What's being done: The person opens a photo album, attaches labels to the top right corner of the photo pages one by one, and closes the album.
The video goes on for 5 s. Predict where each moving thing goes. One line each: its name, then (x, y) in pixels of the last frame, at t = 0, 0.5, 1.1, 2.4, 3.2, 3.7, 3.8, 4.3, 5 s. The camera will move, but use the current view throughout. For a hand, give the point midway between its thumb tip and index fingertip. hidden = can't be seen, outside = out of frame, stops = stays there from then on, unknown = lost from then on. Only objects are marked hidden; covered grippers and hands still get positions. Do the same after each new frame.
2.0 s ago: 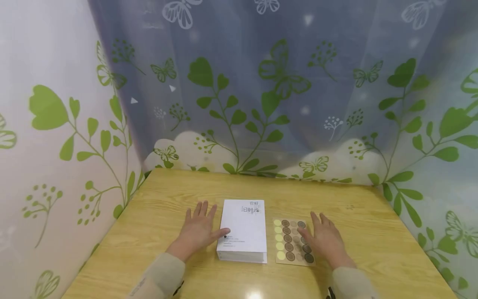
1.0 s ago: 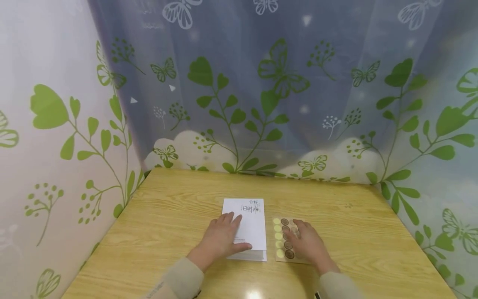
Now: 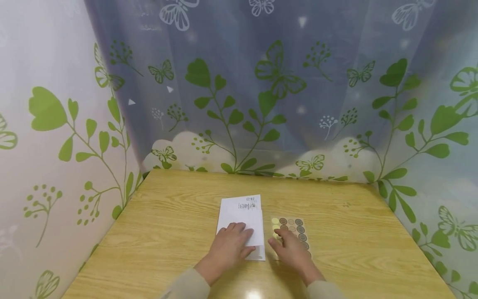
white photo album: (241, 227) (241, 225) (240, 226) (233, 226) (220, 225) (214, 226) stops
left hand: (253, 235) (249, 227) (239, 220) (208, 211) (182, 215) (171, 223) (170, 225) (166, 232) (198, 224)
right hand: (271, 230) (263, 231) (255, 235) (254, 238) (249, 239) stops

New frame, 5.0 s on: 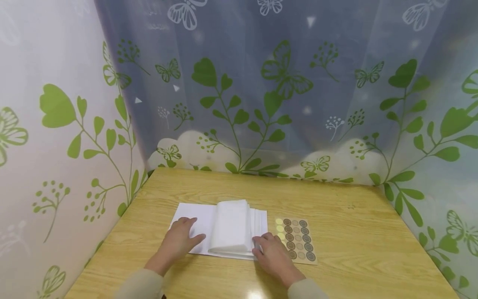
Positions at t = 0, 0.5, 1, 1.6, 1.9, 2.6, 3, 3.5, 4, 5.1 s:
left hand: (202, 223) (234, 229) (239, 232) (238, 231) (237, 231) (235, 227) (234, 225) (230, 218) (232, 218) (225, 212)

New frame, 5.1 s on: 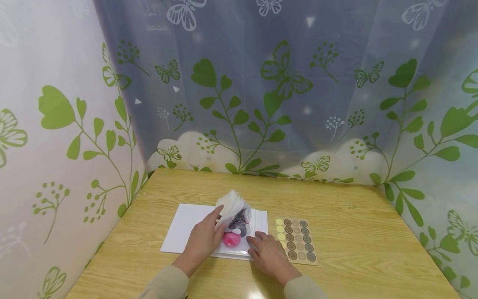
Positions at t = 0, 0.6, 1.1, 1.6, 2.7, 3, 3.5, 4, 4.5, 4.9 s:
white photo album: (218, 228) (218, 229) (217, 229) (218, 228) (225, 230) (230, 231) (240, 236) (248, 240) stops
left hand: (225, 213) (215, 211) (213, 210) (207, 211) (188, 222) (191, 230) (201, 237) (208, 241) (209, 242) (213, 237)
right hand: (249, 239) (248, 239) (249, 239) (249, 239) (255, 240) (263, 243) (275, 247) (283, 249) (285, 250) (292, 246)

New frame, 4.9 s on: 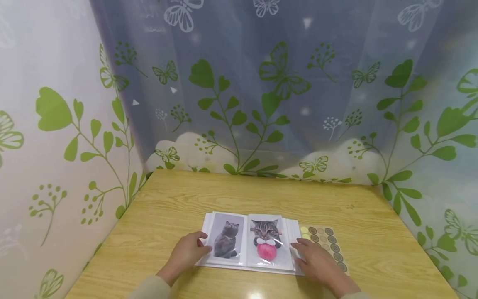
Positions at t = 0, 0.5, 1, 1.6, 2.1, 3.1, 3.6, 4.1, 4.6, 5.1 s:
left hand: (211, 238) (227, 228) (259, 226) (296, 237) (303, 242) (305, 253) (306, 251) (307, 251) (309, 250) (308, 245)
right hand: (291, 246) (307, 238) (322, 233) (329, 235) (330, 239) (333, 246) (333, 243) unknown

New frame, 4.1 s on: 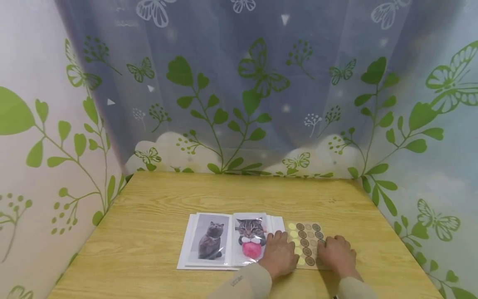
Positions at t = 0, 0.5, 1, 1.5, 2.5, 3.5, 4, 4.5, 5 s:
sheet of round stickers: (306, 244) (306, 243) (304, 239) (301, 231) (277, 229) (259, 228) (253, 226) stops
left hand: (292, 247) (293, 246) (293, 241) (282, 220) (258, 208) (244, 217) (244, 218) (246, 223) (247, 224)

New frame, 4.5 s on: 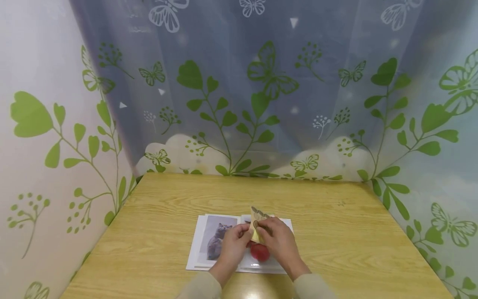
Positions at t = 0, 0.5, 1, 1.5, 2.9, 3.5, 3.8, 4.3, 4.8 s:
sheet of round stickers: (260, 227) (261, 226) (261, 226) (262, 227) (268, 234) (279, 234) (290, 237) (306, 237) (318, 241)
round tan sticker: hidden hidden hidden (257, 221) (272, 220) (300, 218) (307, 218) (307, 218) (297, 219)
left hand: (253, 225) (255, 226) (257, 225) (258, 225) (251, 224) (259, 225) (268, 229) (288, 234) (277, 231)
right hand: (257, 222) (258, 222) (256, 223) (259, 222) (273, 217) (302, 214) (308, 214) (306, 214) (299, 216)

